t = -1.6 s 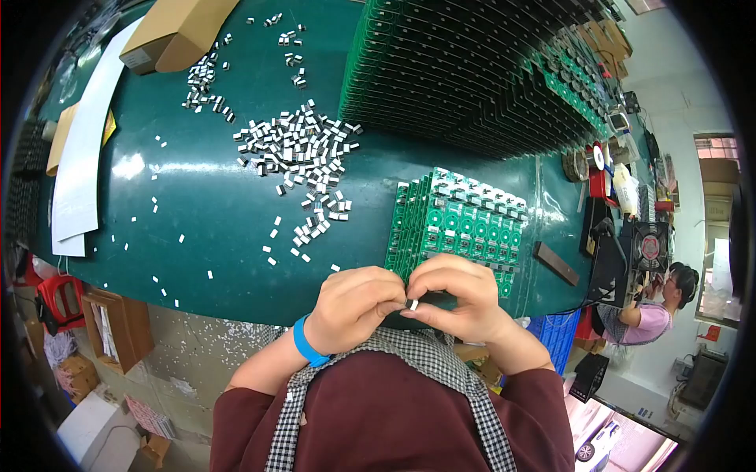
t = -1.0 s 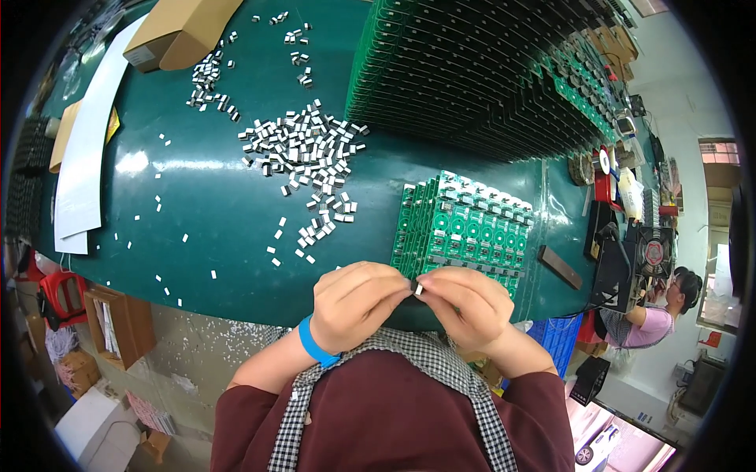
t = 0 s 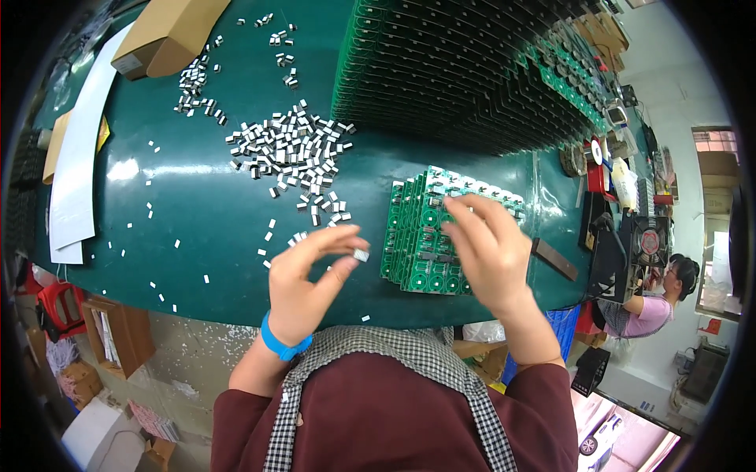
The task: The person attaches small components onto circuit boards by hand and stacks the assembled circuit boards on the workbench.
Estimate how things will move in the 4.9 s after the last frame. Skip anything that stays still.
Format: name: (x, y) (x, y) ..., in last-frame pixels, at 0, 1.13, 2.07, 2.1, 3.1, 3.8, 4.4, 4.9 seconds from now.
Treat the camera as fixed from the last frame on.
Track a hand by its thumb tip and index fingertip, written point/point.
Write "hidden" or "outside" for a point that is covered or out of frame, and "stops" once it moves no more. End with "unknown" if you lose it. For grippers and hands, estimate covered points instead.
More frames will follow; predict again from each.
small black-and-white foam pad: (360, 255) (408, 304) (413, 308) (414, 308) (466, 222) (433, 274) (470, 210) (467, 208)
left hand: (351, 262)/(352, 227) (398, 309)/(394, 299) (400, 311)/(400, 303) (401, 312)/(401, 304) (359, 244)/(367, 227) (417, 278)/(417, 269) (330, 228)/(337, 212) (365, 252)/(370, 226)
right hand: (452, 224)/(450, 203) (410, 305)/(413, 295) (414, 312)/(420, 302) (414, 311)/(422, 302) (472, 230)/(476, 218) (436, 278)/(440, 263) (479, 220)/(478, 211) (478, 226)/(472, 210)

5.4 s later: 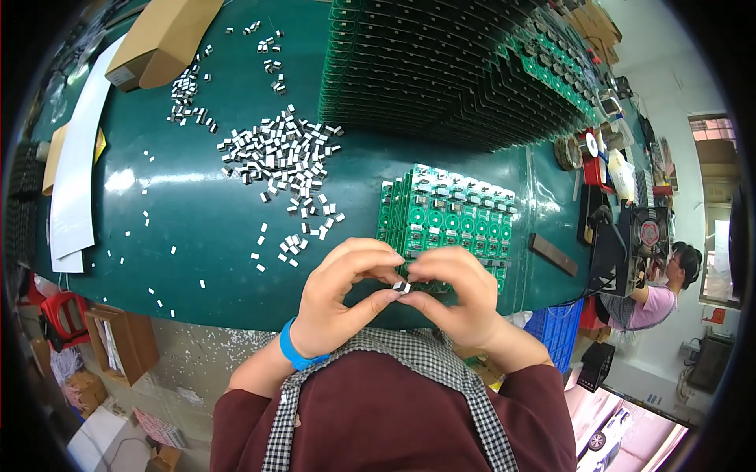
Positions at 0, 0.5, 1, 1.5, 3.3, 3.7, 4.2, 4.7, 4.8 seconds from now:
small black-and-white foam pad: (402, 287) (411, 298) (412, 301) (415, 288) (470, 207) (470, 208) hidden hidden hidden
small black-and-white foam pad: hidden hidden hidden hidden (358, 236) (365, 239) (386, 266) (409, 294) (409, 295)
left hand: (392, 293)/(399, 254) (396, 296)/(398, 286) (398, 303)/(398, 294) (395, 289)/(395, 287) (351, 245)/(359, 227) (358, 249)/(362, 227) (388, 289)/(388, 258) (400, 299)/(397, 286) (399, 299)/(396, 287)
right hand: (404, 295)/(409, 269) (407, 303)/(414, 284) (412, 304)/(417, 293) (422, 287)/(425, 280) (484, 221)/(477, 206) (481, 219)/(477, 210) (409, 294)/(402, 272) (411, 298)/(415, 287) (410, 297)/(415, 288)

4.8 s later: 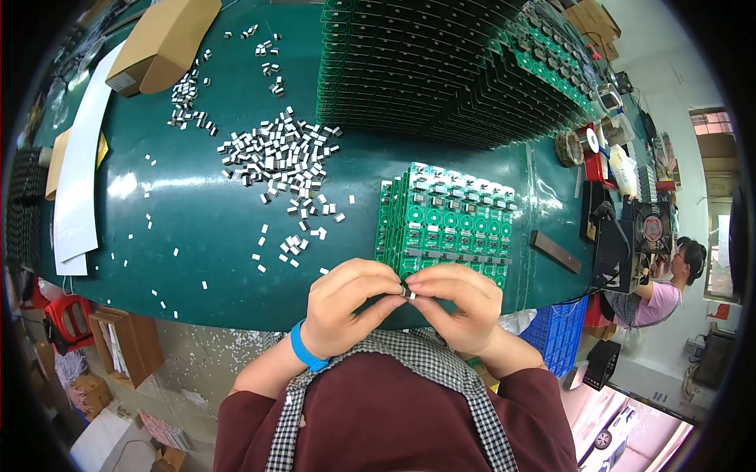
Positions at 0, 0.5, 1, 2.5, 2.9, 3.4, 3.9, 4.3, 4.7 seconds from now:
small black-and-white foam pad: (409, 294) (411, 313) (414, 297) (483, 209) hidden hidden hidden hidden hidden
small black-and-white foam pad: hidden hidden hidden (346, 245) (404, 305) (410, 308) (408, 312) (411, 310) (503, 215)
left hand: (399, 298)/(396, 286) (401, 310)/(400, 302) (401, 301)/(404, 290) (338, 255)/(335, 231) (392, 304)/(387, 283) (398, 308)/(397, 299) (397, 314)/(400, 300) (393, 311)/(397, 304) (301, 248)/(300, 243)
right hand: (410, 296)/(415, 286) (408, 313)/(409, 295) (416, 304)/(419, 294) (490, 226)/(486, 212) (405, 311)/(404, 291) (408, 311)/(413, 296) (410, 314)/(416, 304) (413, 311)/(420, 301) (507, 222)/(511, 213)

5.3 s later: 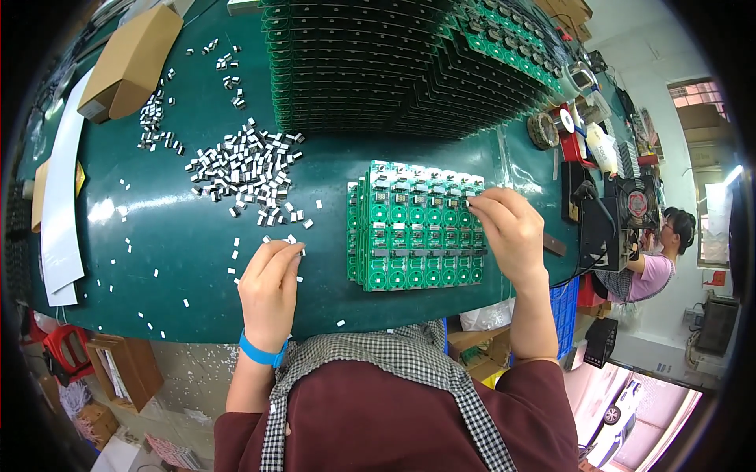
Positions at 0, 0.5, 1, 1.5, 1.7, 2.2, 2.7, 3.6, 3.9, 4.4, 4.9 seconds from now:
small black-and-white foam pad: (301, 250) (324, 262) (373, 294) (379, 316) (382, 322) (386, 301) (485, 204) (474, 203) hidden hidden hidden
small black-and-white foam pad: hidden hidden hidden hidden hidden hidden hidden (300, 248) (356, 284) (373, 310) (375, 317)
left hand: (293, 258)/(295, 247) (313, 268)/(316, 255) (365, 302)/(361, 290) (371, 315)/(366, 306) (373, 319)/(369, 311) (370, 305)/(369, 298) (267, 241)/(261, 223) (293, 256)/(292, 243) (348, 289)/(347, 266) (362, 309)/(358, 301) (367, 317)/(363, 304)
right hand: (476, 209)/(476, 199) (475, 212)/(473, 202) (381, 304)/(379, 292) (376, 322)/(380, 305) (376, 329)/(375, 312) (391, 304)/(395, 294) (494, 209)/(496, 199) (484, 215)/(481, 205) (430, 268)/(435, 244) (372, 313)/(374, 300) (374, 320)/(376, 311)

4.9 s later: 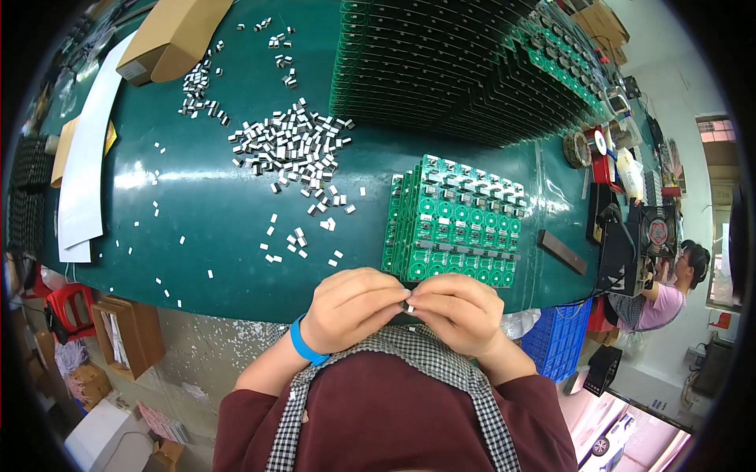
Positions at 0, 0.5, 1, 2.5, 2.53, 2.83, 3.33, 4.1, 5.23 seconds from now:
small black-and-white foam pad: (409, 307) (428, 253) (421, 254) stops
small black-and-white foam pad: hidden hidden (308, 233) (406, 304) (406, 305) (412, 316) (408, 303) (441, 254) (440, 257)
small black-and-white foam pad: hidden hidden hidden hidden hidden hidden hidden (362, 267) (411, 301)
left hand: (399, 307)/(400, 293) (323, 251)/(312, 238) (302, 242)/(303, 229) (391, 306)/(392, 297) (391, 306)/(392, 297) (397, 316)/(402, 307) (390, 303)/(398, 294) (360, 272)/(361, 263) (376, 298)/(389, 290)
right hand: (407, 310)/(412, 301) (436, 260)/(435, 253) (435, 262)/(429, 251) (401, 310)/(406, 294) (401, 310)/(407, 295) (398, 322)/(406, 305) (406, 306)/(415, 298) (453, 264)/(447, 252) (410, 305)/(415, 294)

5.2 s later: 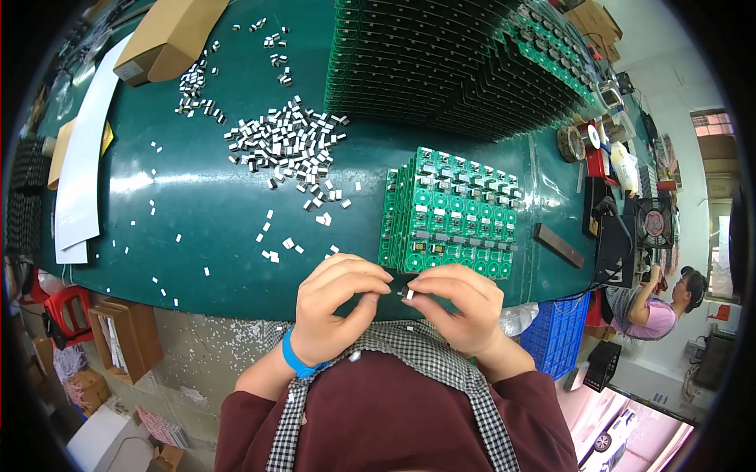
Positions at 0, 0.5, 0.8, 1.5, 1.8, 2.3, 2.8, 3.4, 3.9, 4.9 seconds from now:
small black-and-white foam pad: (409, 294) (407, 305) (410, 318) (407, 317) (408, 320) (408, 317) (460, 258) (455, 249) stops
small black-and-white foam pad: hidden hidden hidden hidden hidden hidden hidden (331, 249) (370, 272) (402, 275)
left hand: (374, 291)/(386, 283) (393, 308)/(393, 300) (395, 311)/(396, 305) (385, 314)/(393, 303) (389, 317)/(397, 309) (391, 312)/(395, 302) (300, 245)/(289, 238) (322, 256)/(325, 243) (360, 277)/(369, 262) (394, 281)/(404, 266)
right hand: (408, 298)/(413, 286) (404, 309)/(408, 295) (405, 318)/(407, 304) (406, 314)/(411, 306) (405, 323)/(407, 311) (407, 316)/(411, 309) (464, 263)/(469, 253) (461, 256)/(463, 246) (460, 254)/(462, 247) (467, 260)/(462, 247)

